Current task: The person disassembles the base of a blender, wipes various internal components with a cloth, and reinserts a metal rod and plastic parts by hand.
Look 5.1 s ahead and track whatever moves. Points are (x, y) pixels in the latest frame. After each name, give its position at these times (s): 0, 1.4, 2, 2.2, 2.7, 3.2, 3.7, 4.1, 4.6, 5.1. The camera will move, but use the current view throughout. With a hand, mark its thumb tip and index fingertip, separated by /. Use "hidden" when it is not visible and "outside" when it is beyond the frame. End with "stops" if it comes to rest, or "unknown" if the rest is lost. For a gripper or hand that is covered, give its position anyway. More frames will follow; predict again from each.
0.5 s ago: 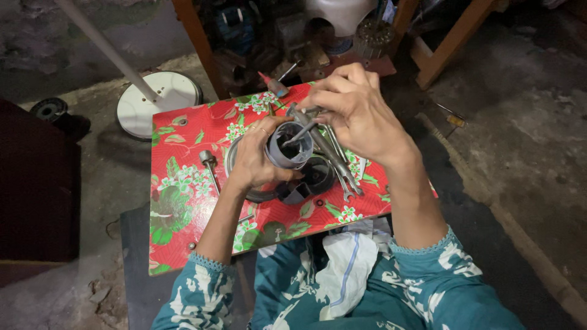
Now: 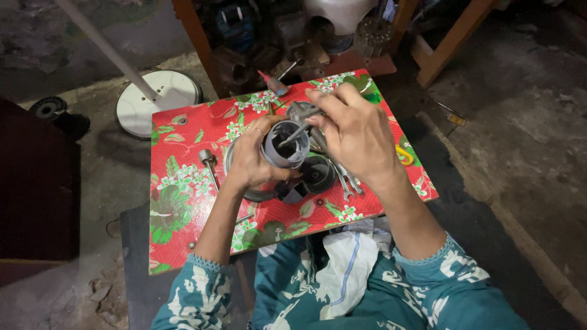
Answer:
metal T-handle socket wrench: (302, 129) (311, 128) (311, 131) (311, 129) (315, 131) (361, 117) (339, 117) (327, 111) stops
left hand: (295, 174)/(286, 120) (296, 175)/(287, 120) (298, 176)/(287, 119) (298, 179)/(276, 114) (297, 182)/(274, 122) (310, 182)/(291, 121) (315, 181)/(298, 118) (307, 171)/(270, 109) (225, 162)/(238, 157) (211, 151)/(259, 145)
right hand: (315, 120)/(308, 93) (326, 111)/(312, 77) (329, 117)/(307, 89) (326, 115)/(306, 89) (334, 107)/(321, 86) (386, 103)/(397, 94) (338, 128)/(354, 117) (294, 154)/(314, 115) (292, 155)/(314, 115) (285, 162)/(312, 115)

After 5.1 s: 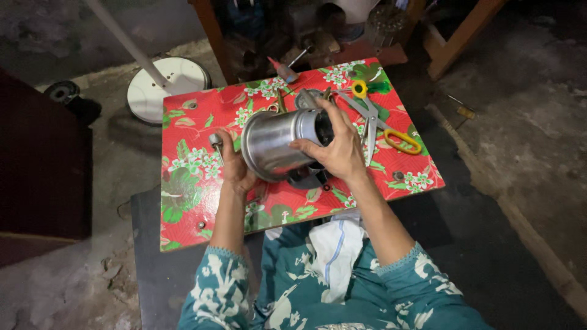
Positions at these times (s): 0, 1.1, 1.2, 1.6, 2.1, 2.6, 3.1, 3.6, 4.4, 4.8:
stainless steel blender jar: (283, 141) (276, 138) (277, 136) (277, 151) (279, 144) (287, 142) (301, 147) (297, 147) (285, 141) (279, 144)
left hand: (219, 133)/(267, 129) (225, 141)/(263, 123) (233, 133)/(266, 119) (290, 155)/(291, 127) (226, 145)/(261, 123) (255, 139)/(273, 125) (273, 132)/(285, 129) (267, 138)/(274, 131) (254, 146)/(270, 136) (273, 166)/(282, 158)
right hand: (292, 145)/(320, 98) (273, 139)/(309, 90) (280, 147)/(305, 94) (282, 165)/(299, 114) (279, 138)/(305, 97) (300, 149)/(308, 97) (311, 163)/(316, 108) (342, 117)/(342, 107) (295, 158)/(307, 99) (290, 162)/(302, 101)

